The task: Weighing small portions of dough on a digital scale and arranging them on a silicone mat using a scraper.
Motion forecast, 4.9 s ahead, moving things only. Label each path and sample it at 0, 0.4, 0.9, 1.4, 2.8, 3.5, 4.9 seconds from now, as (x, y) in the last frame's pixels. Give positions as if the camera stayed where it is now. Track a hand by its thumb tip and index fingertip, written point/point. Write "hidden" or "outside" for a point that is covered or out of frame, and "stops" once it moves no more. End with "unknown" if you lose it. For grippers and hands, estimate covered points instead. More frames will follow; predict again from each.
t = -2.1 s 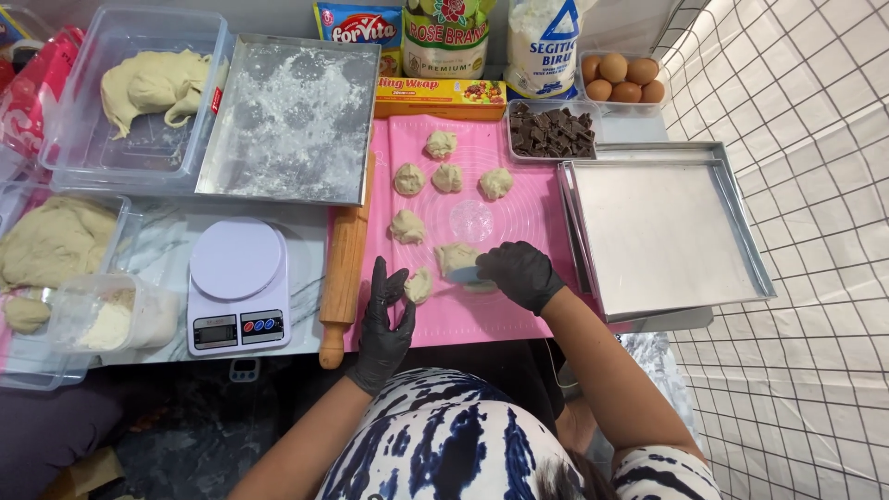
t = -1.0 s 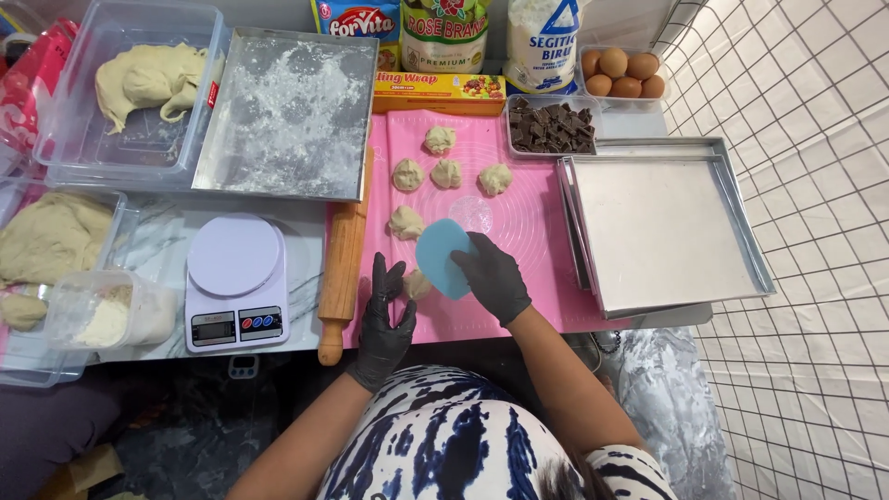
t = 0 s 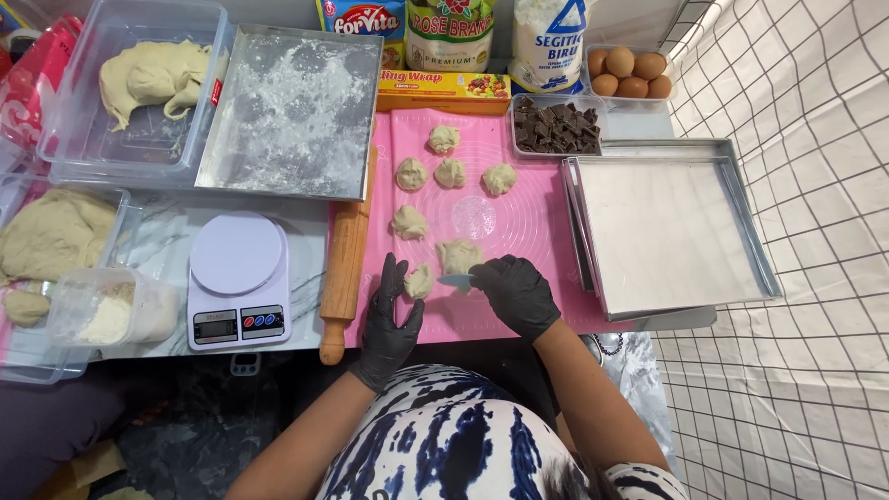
blue plastic dough scraper: (460, 281) (466, 275) (457, 285) (464, 274) (536, 231) (524, 238) (525, 238)
small dough portion: (418, 282) (418, 282) (418, 282) (418, 282) (418, 282) (421, 283) (241, 255)
left hand: (423, 300)/(394, 257) (425, 298)/(399, 259) (429, 298)/(399, 256) (426, 300)/(397, 253) (430, 302)/(392, 258) (433, 293)/(425, 259) (235, 239)/(234, 248)
right hand: (478, 283)/(471, 270) (485, 287)/(477, 270) (475, 294)/(461, 275) (476, 285)/(479, 267) (549, 225)/(563, 221) (538, 233)/(549, 228) (539, 234)/(551, 228)

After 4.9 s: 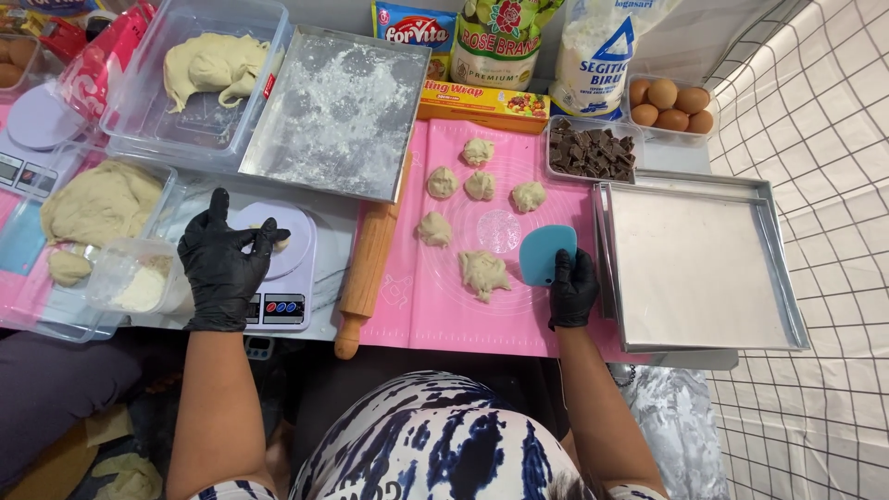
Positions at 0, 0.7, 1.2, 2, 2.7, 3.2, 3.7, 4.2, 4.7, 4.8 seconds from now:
blue plastic dough scraper: (547, 256) (547, 256) (548, 255) (546, 255) (518, 278) (473, 281) (462, 278) (491, 288) (512, 257) (513, 254)
small dough portion: (272, 239) (269, 238) (269, 238) (275, 236) (282, 230) (414, 286) (419, 289) (422, 286) (440, 286) (440, 286)
left hand: (269, 223)/(266, 232) (223, 209)/(228, 192) (225, 214)/(226, 196) (291, 243)/(265, 206) (278, 225)/(283, 210) (397, 280)/(410, 268) (396, 297)/(408, 272) (396, 300)/(409, 276) (432, 296)/(452, 281) (429, 282)/(438, 265)
right hand: (562, 253)/(575, 248) (563, 255)/(563, 255) (565, 255)/(564, 254) (559, 253)/(575, 249) (529, 278)/(538, 265) (492, 282)/(489, 272) (480, 290)/(476, 279) (498, 272)/(509, 271) (523, 241)/(528, 244) (524, 239)/(533, 240)

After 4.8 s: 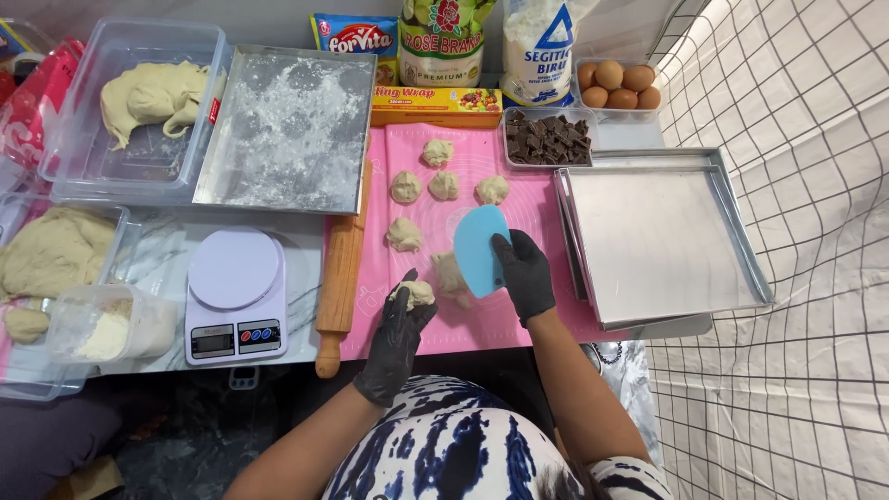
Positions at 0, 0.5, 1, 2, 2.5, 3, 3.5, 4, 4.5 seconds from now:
blue plastic dough scraper: (482, 251) (438, 290) (420, 292) (451, 292) (466, 276) (515, 250) stops
small dough portion: (414, 293) (391, 301) (377, 303) (426, 311) (427, 309) (282, 263) (220, 260) (220, 269) (225, 267)
left hand: (402, 291)/(410, 272) (375, 303)/(379, 286) (361, 308)/(367, 291) (416, 299)/(435, 297) (407, 295)/(442, 301) (270, 266)/(284, 247) (198, 254)/(202, 228) (226, 255)/(191, 227) (195, 253)/(179, 227)
right hand: (491, 235)/(501, 235) (458, 286)/(452, 279) (445, 289)/(432, 282) (462, 286)/(473, 279) (483, 274)/(501, 265) (531, 249)/(545, 244) stops

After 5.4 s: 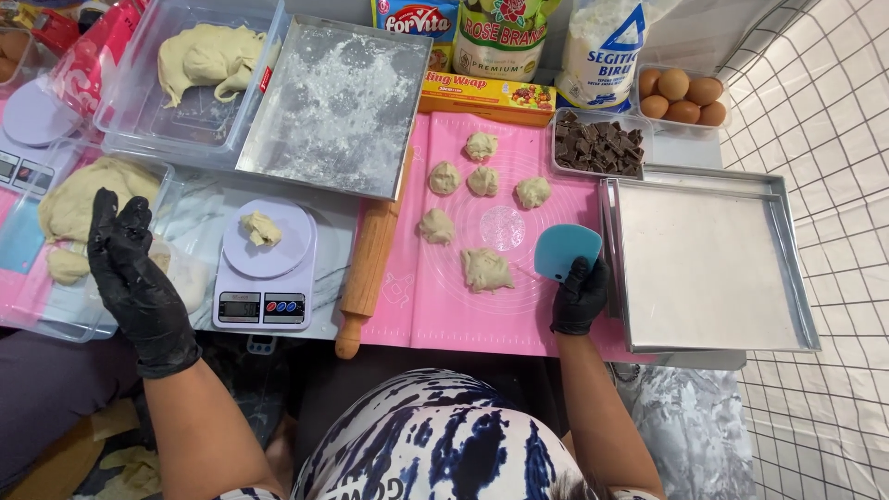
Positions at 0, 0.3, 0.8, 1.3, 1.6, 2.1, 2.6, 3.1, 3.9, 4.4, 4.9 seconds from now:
blue plastic dough scraper: (567, 253) (569, 251) (564, 253) (525, 267) (480, 265) (468, 268) (455, 266) (490, 286) (476, 276) (492, 277) (467, 287)
small dough portion: (260, 229) (260, 229) (258, 225) (246, 230) (391, 284) (418, 295) (414, 295) (423, 299) (435, 301) (437, 301) (442, 305)
left hand: (114, 243)/(105, 202) (239, 233)/(206, 200) (285, 225)/(251, 194) (233, 218)/(242, 201) (384, 269)/(395, 252) (415, 284)/(419, 264) (409, 285)/(411, 268) (422, 289)/(425, 270) (435, 290)/(438, 273) (435, 287)/(440, 271) (465, 288)/(457, 270)
right hand: (583, 263)/(584, 257) (583, 262)/(592, 254) (601, 273)/(601, 258) (538, 272)/(551, 260) (498, 281)/(495, 260) (487, 284)/(482, 261) (472, 279)/(463, 256) (502, 273)/(511, 264) (494, 292)/(490, 265) (504, 266)/(518, 259) (479, 285)/(489, 273)

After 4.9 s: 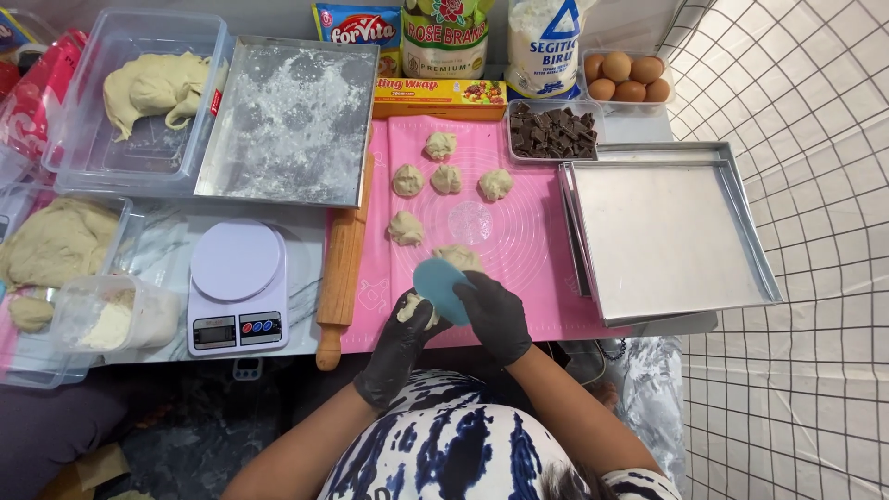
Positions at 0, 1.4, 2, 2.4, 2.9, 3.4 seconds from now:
blue plastic dough scraper: (443, 290) (486, 272) (531, 236) stops
small dough portion: (417, 311) (416, 297) (290, 286) (193, 281) (173, 295) (167, 301)
left hand: (437, 292)/(429, 275) (436, 297)/(418, 255) (277, 263)/(287, 263) (148, 293)/(171, 252) (121, 292)/(133, 243) (149, 273)/(126, 252)
right hand: (455, 287)/(463, 274) (507, 268)/(514, 259) (549, 237)/(563, 228) (538, 243)/(553, 232) stops

